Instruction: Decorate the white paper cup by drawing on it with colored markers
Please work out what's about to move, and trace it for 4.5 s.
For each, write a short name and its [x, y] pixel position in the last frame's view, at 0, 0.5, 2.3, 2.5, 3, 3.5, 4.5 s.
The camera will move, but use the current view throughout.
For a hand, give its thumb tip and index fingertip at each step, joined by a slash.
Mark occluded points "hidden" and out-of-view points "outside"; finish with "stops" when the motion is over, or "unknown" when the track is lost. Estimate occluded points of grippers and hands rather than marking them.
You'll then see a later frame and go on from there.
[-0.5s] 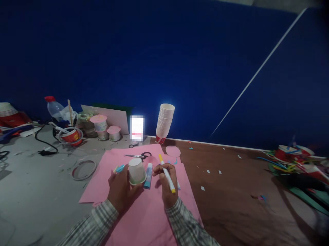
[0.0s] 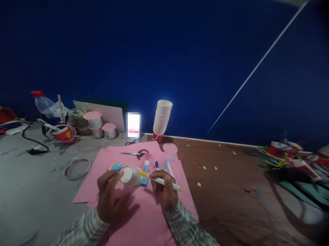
white marker with yellow ends: [161, 181] [144, 192] [175, 155] [165, 155] [146, 174] [145, 179] [142, 180]
yellow marker cap: [143, 174] hidden [142, 213] hidden hidden hidden hidden
left hand: [131, 190]/[122, 171] [142, 205]/[146, 195] [140, 218]/[150, 219] [120, 186]/[120, 190] [130, 183]/[121, 163] [136, 181]/[129, 163] [137, 186]/[122, 160]
right hand: [167, 176]/[151, 177] [151, 182]/[142, 194] [190, 157]/[177, 160] [170, 161]/[165, 157] [147, 176]/[145, 164] [143, 180]/[142, 169] [138, 182]/[141, 172]

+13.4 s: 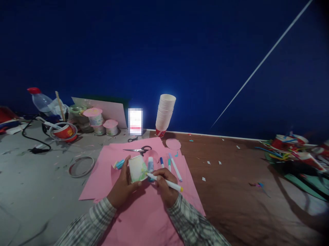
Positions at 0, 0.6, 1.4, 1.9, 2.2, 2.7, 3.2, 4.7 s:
right hand: [158, 176]/[154, 175] [161, 170]/[159, 162] [160, 177]/[155, 166] [154, 178]/[151, 176] [153, 178]/[150, 175] [154, 178]/[151, 175] [157, 176]/[153, 171] [153, 178]/[151, 165]

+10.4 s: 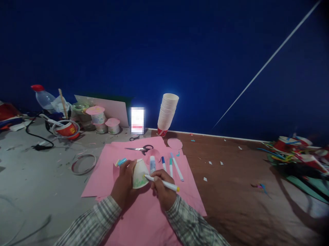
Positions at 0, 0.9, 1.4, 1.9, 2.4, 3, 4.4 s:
white marker with yellow ends: [162, 183] [162, 184] [167, 185] [152, 192] [155, 190] [160, 189] [160, 188]
right hand: [155, 177]/[150, 178] [154, 179]/[150, 180] [157, 176]/[154, 167] [146, 184]/[140, 176] [149, 182]/[144, 177] [152, 183]/[147, 180] [151, 183]/[146, 181]

